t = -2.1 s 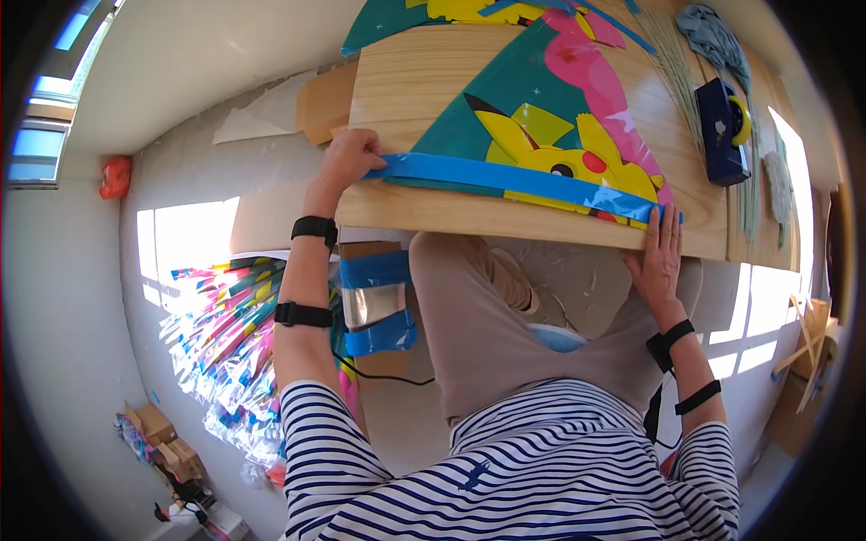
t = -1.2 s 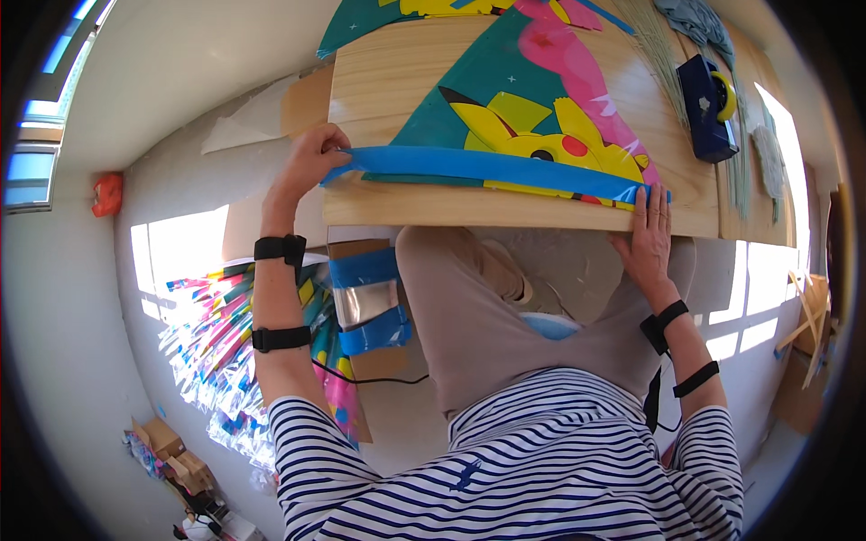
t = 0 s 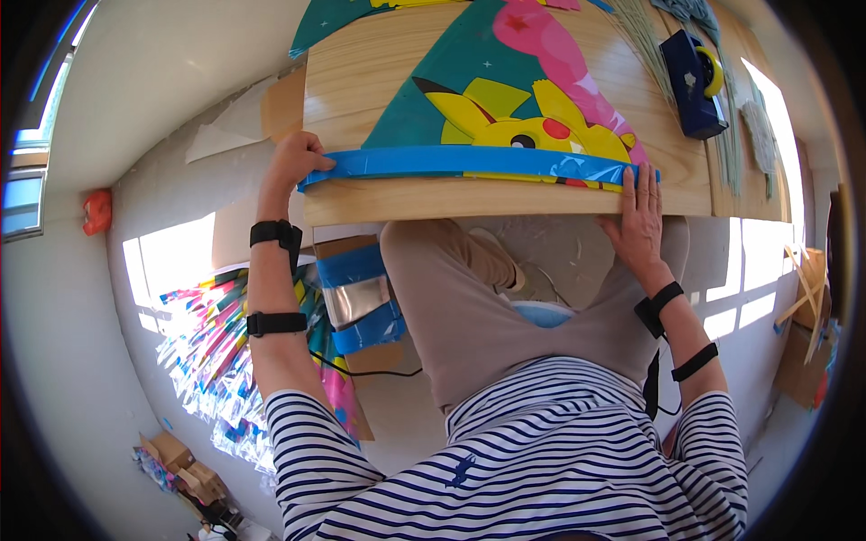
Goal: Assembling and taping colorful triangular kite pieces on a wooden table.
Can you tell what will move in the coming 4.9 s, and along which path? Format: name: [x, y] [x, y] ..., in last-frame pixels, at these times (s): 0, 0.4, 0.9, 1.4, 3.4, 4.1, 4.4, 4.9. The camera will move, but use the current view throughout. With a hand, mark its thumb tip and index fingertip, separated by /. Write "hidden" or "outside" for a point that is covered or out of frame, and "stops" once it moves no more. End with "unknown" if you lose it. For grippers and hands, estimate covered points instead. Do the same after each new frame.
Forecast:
long blue plastic ribbon: [480, 160] [481, 160] [485, 159] [497, 159] [503, 157] [499, 160] [510, 161] [512, 162]
left hand: [329, 167]/[318, 161] [322, 149]/[318, 139] [358, 155]/[345, 156] [391, 153]/[399, 147] [439, 160]/[423, 152] [439, 167]/[425, 158] [442, 156]/[439, 144] [444, 175]/[448, 168]

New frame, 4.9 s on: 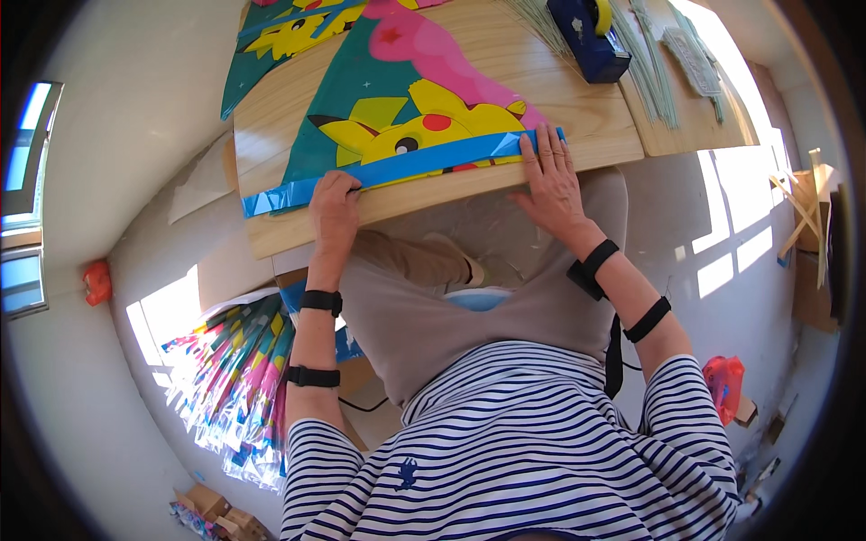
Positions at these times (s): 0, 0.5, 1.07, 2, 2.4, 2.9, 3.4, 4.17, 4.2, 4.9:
left hand: [355, 193]/[355, 186] [354, 192]/[353, 189] [356, 191]/[354, 189] [354, 192]/[353, 187] [337, 185]/[330, 173] [339, 189]/[329, 181] [330, 189]/[316, 189] [324, 182]/[312, 172] [331, 184]/[319, 171] [403, 206]/[397, 179]
right hand: [515, 193]/[527, 135] [493, 162]/[497, 133] [469, 152]/[471, 141] [449, 209]/[454, 149] stops

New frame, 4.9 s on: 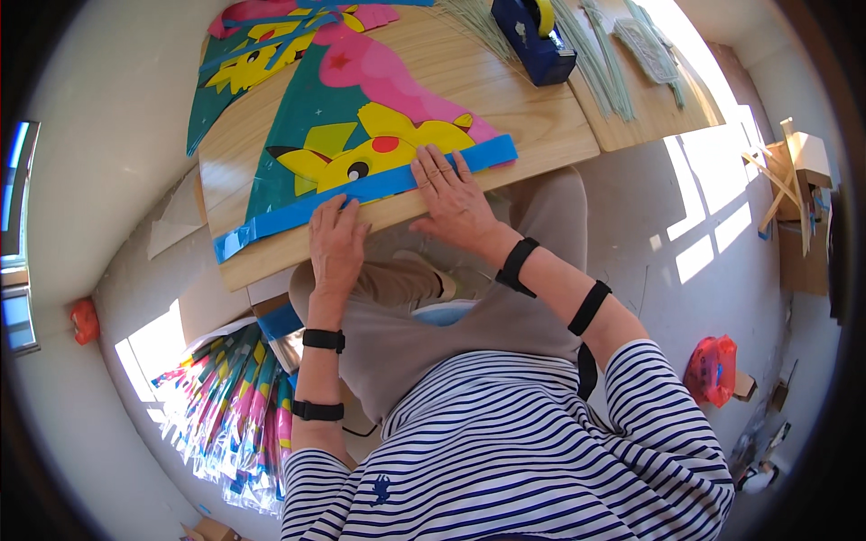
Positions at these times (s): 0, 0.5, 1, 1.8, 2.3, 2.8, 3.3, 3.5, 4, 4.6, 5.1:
long blue plastic ribbon: [368, 188] [372, 187] [371, 188] [375, 187] [373, 186] [354, 191] [348, 193] [343, 194] [325, 201] [289, 208] [336, 188]
left hand: [363, 228]/[354, 203] [362, 228]/[354, 203] [358, 229]/[350, 202] [361, 228]/[353, 202] [362, 227]/[355, 201] [375, 221]/[364, 197] [378, 220]/[357, 195] [371, 221]/[351, 199] [371, 211]/[353, 186] [370, 216]/[356, 194] [362, 227]/[345, 201]
right hand: [415, 227]/[415, 163] [484, 138]/[488, 127] [494, 142]/[494, 138] [504, 133]/[509, 120] [476, 195]/[502, 137] [402, 219]/[394, 168] [402, 236]/[374, 183] unknown

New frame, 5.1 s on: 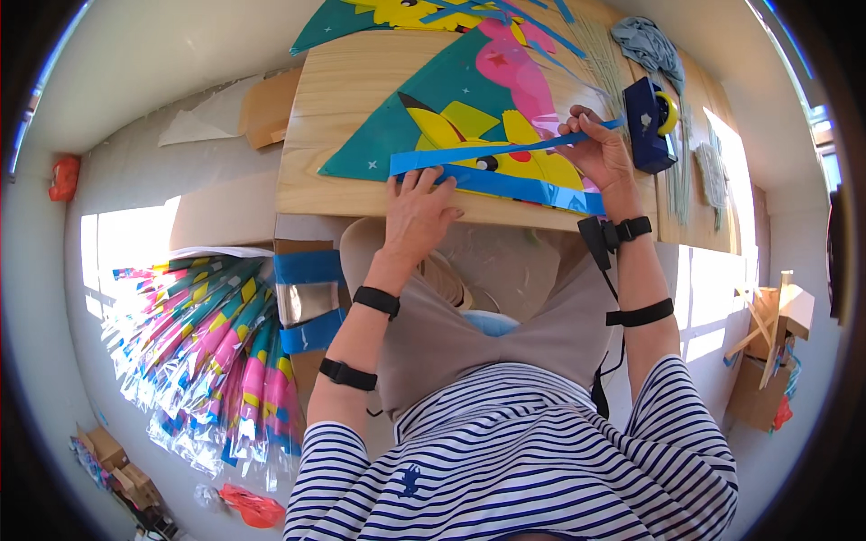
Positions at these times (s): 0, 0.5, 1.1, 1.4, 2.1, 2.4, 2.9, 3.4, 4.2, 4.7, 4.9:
long blue plastic ribbon: [453, 165] [505, 180] [501, 186] [499, 187] [499, 188] [499, 187] [508, 185] [507, 196] [506, 200] [511, 195] [518, 191]
right hand: [580, 117]/[572, 109] [650, 182]/[653, 187] [451, 171]/[451, 146] [455, 169]/[459, 156] [440, 173]/[437, 152] [426, 170]/[425, 155] [455, 163]/[456, 153] [460, 173]/[466, 164] [465, 174]/[464, 164] [473, 173]/[468, 169] [470, 175]/[469, 170]

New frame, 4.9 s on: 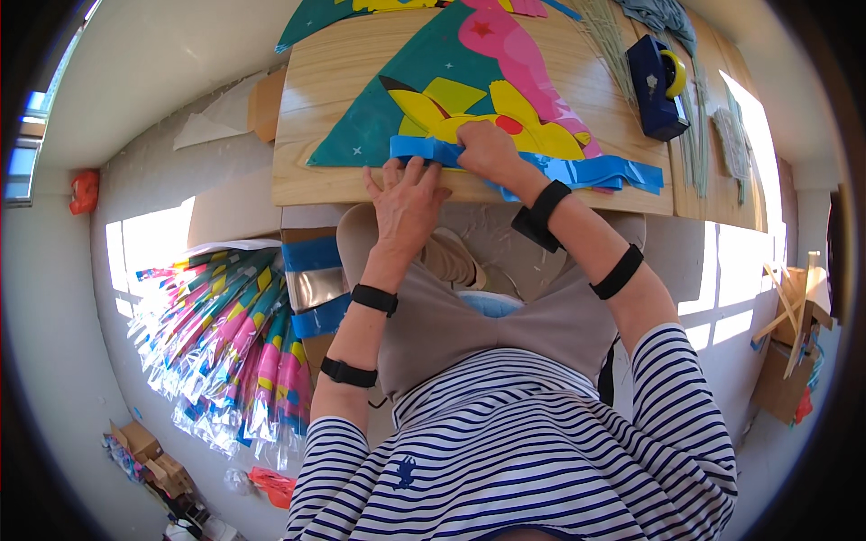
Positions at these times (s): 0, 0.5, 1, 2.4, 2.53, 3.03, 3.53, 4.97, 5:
long blue plastic ribbon: [514, 165] [518, 165] [522, 166] [557, 171] [556, 167] [564, 171] [569, 178] [549, 160] [546, 160]
left hand: [441, 192]/[437, 165] [404, 194]/[399, 173] [445, 172]/[450, 162] [441, 178]/[447, 157] [441, 178]/[447, 157] [440, 177]/[445, 157] [438, 176]/[444, 156] [450, 183]/[455, 153] [453, 184]/[458, 153]
right hand: [464, 152]/[463, 147] [463, 152]/[462, 146] [456, 152]/[458, 146] [653, 196]/[653, 185] [654, 192]/[656, 180] [674, 188]/[675, 181] [670, 213]/[674, 217] [696, 171]/[699, 165] [694, 172]/[697, 167]

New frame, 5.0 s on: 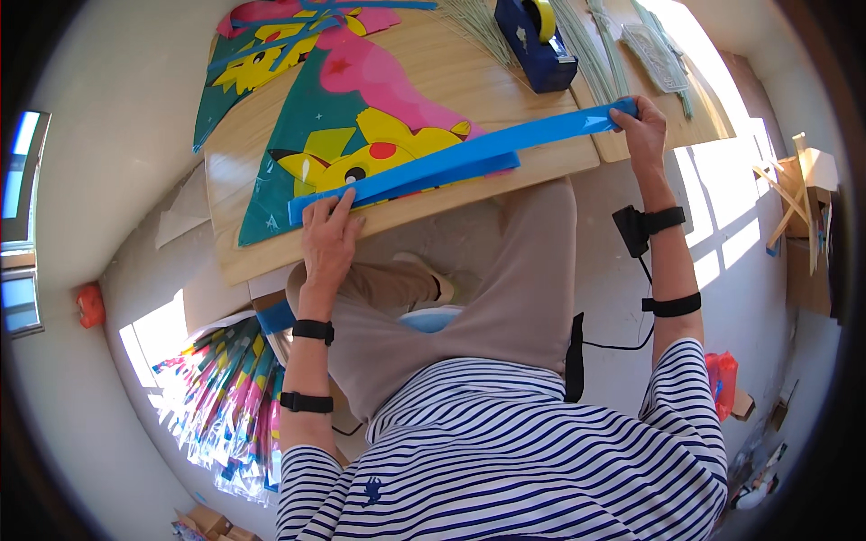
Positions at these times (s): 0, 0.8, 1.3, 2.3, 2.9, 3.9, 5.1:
long blue plastic ribbon: [433, 166] [428, 174] [394, 184] [399, 181] [379, 182] stops
left hand: [358, 222]/[351, 193] [378, 236]/[370, 197] [381, 235]/[372, 197] [384, 232]/[373, 199] [384, 233]/[374, 199] [382, 232]/[356, 203] [321, 195]/[304, 195]
right hand: [611, 107]/[614, 100] [617, 129]/[620, 119] [442, 128]/[434, 113] [340, 168]/[349, 155] [392, 185]/[385, 178] [391, 185]/[379, 173] [392, 196]/[364, 196]

